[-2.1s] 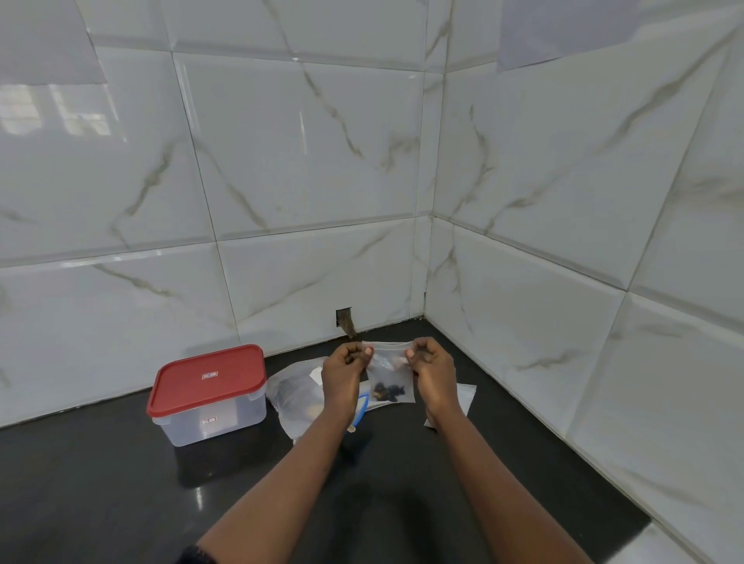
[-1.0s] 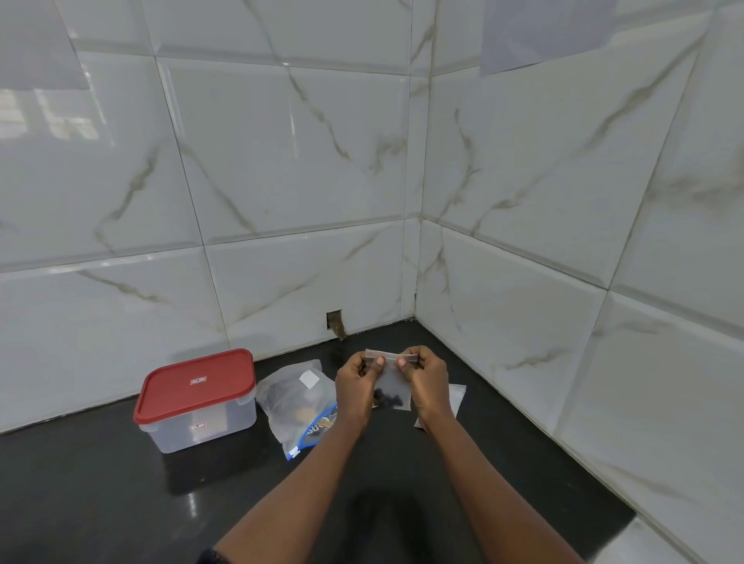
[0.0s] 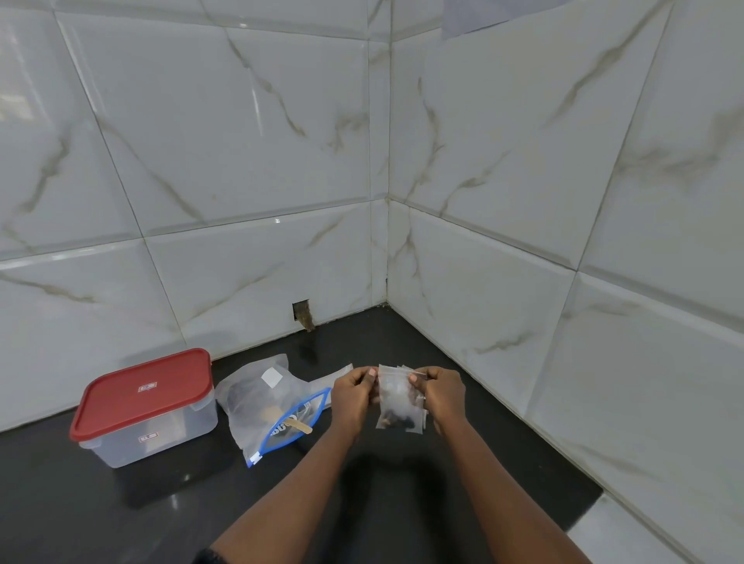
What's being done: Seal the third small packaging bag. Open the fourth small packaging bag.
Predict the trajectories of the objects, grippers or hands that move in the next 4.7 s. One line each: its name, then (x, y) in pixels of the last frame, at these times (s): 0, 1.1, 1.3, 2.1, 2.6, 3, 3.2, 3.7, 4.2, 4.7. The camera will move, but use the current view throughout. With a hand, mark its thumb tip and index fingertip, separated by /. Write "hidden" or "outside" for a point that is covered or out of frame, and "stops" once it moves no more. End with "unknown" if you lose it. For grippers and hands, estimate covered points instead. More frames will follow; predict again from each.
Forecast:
small clear zip bag with dark pieces: (400, 401) (405, 406) (418, 402) stops
small clear zip bag: (331, 381) (331, 381) (331, 381) (336, 374) (349, 362) (346, 367) (348, 377) (343, 388) (347, 406) (344, 393)
left hand: (372, 373)/(381, 374) (375, 374)/(378, 367) (349, 362)/(346, 354) (353, 356)/(346, 363) (356, 339)/(358, 352) (351, 352)/(357, 362) (347, 365)/(352, 374) (351, 367)/(339, 385) (356, 369)/(338, 393) (365, 418)/(354, 358)
right hand: (416, 380)/(410, 376) (414, 376)/(414, 368) (381, 369)/(376, 366) (362, 376)/(365, 375) (359, 365)/(357, 364) (355, 364)/(358, 365) (359, 371)/(364, 363) (352, 369)/(353, 369) (372, 375)/(351, 372) (345, 385)/(340, 378)

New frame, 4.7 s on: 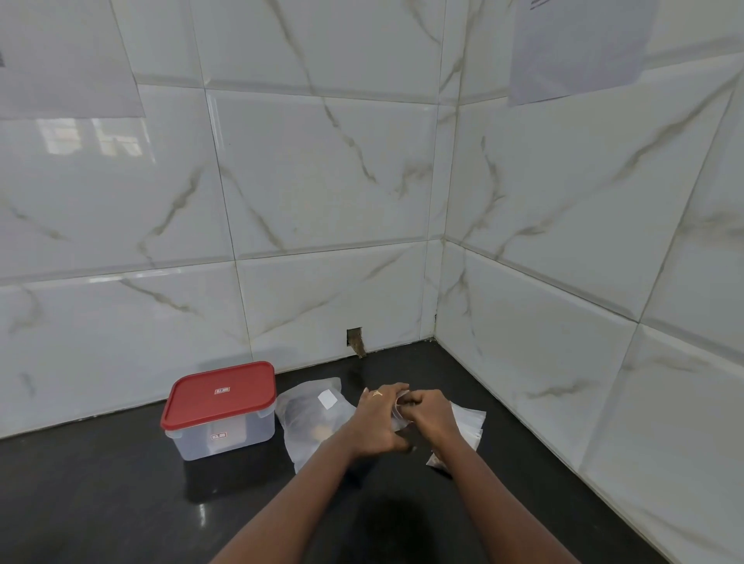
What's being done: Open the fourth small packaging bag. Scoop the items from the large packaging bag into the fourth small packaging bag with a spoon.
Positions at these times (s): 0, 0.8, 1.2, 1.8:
small clear zip bag: (401, 415) (361, 396) (343, 410) (294, 386)
large clear bag with blue zipper: (314, 421) (314, 421) (308, 419) (318, 395)
small wooden spoon: (343, 444) (343, 444) (345, 447) (316, 404)
left hand: (416, 445)/(407, 385) (376, 409)/(363, 369) (356, 428)/(344, 383) (312, 389)/(296, 370)
right hand: (398, 410)/(393, 404) (396, 415)/(394, 420) (346, 446)/(342, 436) (337, 402)/(332, 392)

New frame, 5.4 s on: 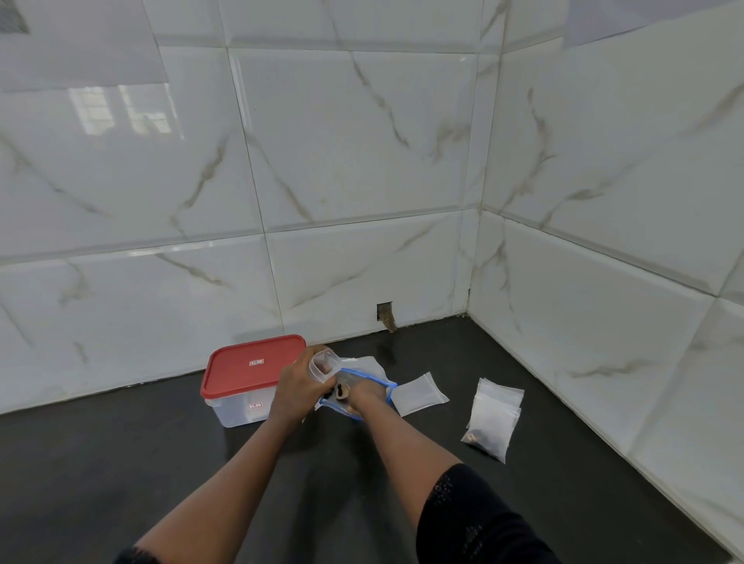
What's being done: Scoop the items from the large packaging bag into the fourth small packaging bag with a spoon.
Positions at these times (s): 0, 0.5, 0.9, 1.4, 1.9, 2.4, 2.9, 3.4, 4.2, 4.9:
small clear zip bag: (323, 367) (326, 363) (333, 363) (334, 350) (349, 362) (348, 369) (345, 366) (322, 363) (313, 358) (320, 357)
large clear bag with blue zipper: (355, 385) (357, 385) (361, 384) (364, 371) (378, 377) (376, 380) (373, 375) (355, 364) (349, 373) (353, 373)
small wooden spoon: hidden hidden hidden (373, 378) (393, 352) (372, 354) (390, 348) (348, 382) (329, 383) (339, 383)
left hand: (340, 375)/(331, 354) (340, 371)/(331, 349) (347, 371)/(336, 350) (351, 356)/(332, 333) (369, 368)/(344, 346) (369, 375)/(345, 349) (364, 371)/(342, 349) (341, 363)/(326, 349) (329, 360)/(317, 344) (336, 360)/(325, 345)

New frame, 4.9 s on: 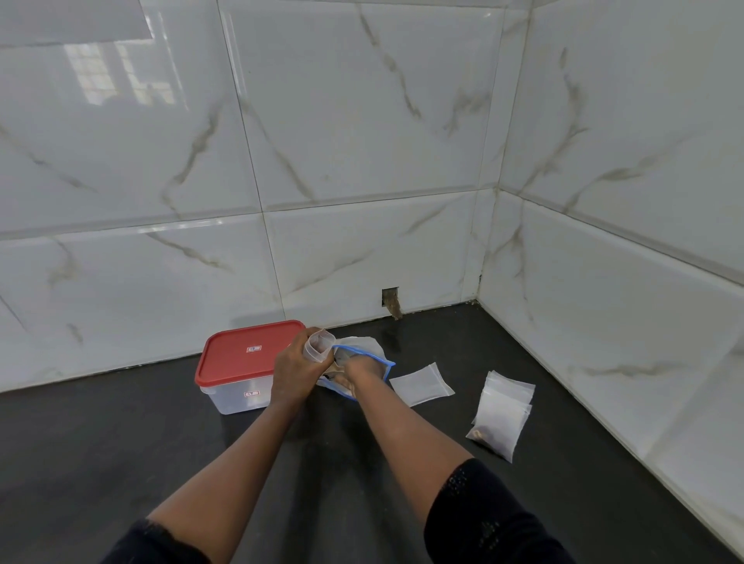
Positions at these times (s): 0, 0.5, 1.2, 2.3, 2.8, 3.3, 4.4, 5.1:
small clear zip bag: (319, 347) (337, 344) (344, 347) (347, 353) (327, 360) (321, 355) (318, 347) (337, 356)
large clear bag with blue zipper: (353, 364) (370, 359) (379, 362) (382, 366) (365, 365) (360, 365) (356, 363) (370, 367)
small wooden spoon: (338, 373) (357, 370) (415, 363) (401, 352) (353, 386) hidden (335, 373) (384, 376)
left hand: (335, 350)/(324, 334) (352, 347)/(339, 330) (365, 353)/(340, 333) (364, 358)/(342, 338) (348, 362)/(334, 347) (341, 358)/(327, 342) (335, 348)/(323, 333) (354, 360)/(331, 340)
right hand: (347, 357)/(344, 350) (381, 358)/(384, 354) (458, 354)/(440, 358) (435, 329)/(420, 331) (373, 387)/(366, 376) (357, 362)/(356, 362) (348, 356)/(347, 357) (412, 368)/(407, 367)

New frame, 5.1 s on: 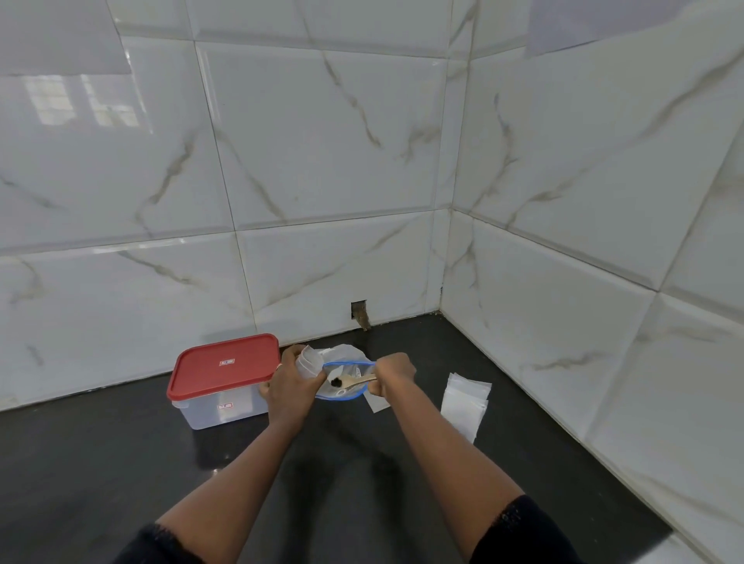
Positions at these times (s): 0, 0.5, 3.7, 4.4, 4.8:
small clear zip bag: (309, 363) (314, 370) (295, 350) (324, 363) (332, 370)
large clear bag with blue zipper: (341, 372) (343, 385) (319, 348) (342, 361) (325, 365)
small wooden spoon: (355, 380) (357, 355) (317, 381) (360, 377) (387, 373)
left hand: (325, 366)/(303, 349) (331, 379)/(307, 357) (309, 350)/(297, 338) (338, 366)/(316, 349) (348, 373)/(323, 354)
right hand: (379, 371)/(376, 371) (394, 343)/(378, 344) (326, 365)/(328, 366) (377, 367)/(382, 366) (420, 366)/(418, 366)

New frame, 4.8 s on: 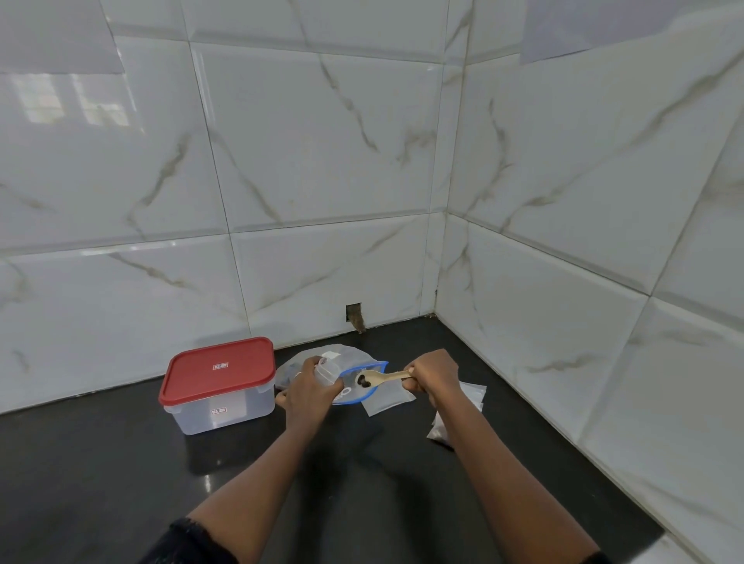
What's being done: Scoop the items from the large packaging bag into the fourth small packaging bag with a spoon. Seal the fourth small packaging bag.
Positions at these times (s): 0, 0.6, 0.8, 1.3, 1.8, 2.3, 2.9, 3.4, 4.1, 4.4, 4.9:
small clear zip bag: (328, 373) (330, 382) (331, 380) (327, 373) (323, 370) (320, 384) (320, 374) (396, 412) (429, 432) (441, 425) (438, 429)
small wooden spoon: (384, 377) (350, 372) (348, 372) (342, 366) (367, 363) (348, 400) (342, 429) stops
left hand: (344, 377)/(318, 357) (345, 384)/(321, 362) (346, 384)/(319, 360) (341, 378)/(317, 356) (335, 379)/(313, 359) (340, 395)/(316, 371) (343, 369)/(311, 343) (387, 381)/(384, 374) (409, 400)/(416, 406) (428, 399)/(429, 397) (426, 404)/(429, 405)
right hand: (416, 369)/(413, 369) (371, 368)/(366, 357) (364, 368)/(357, 352) (356, 366)/(347, 349) (397, 352)/(389, 350) (366, 394)/(360, 397) (347, 436)/(347, 423) (400, 393)/(398, 393) (452, 426)/(445, 419) (462, 417)/(457, 413) (457, 422)/(447, 416)

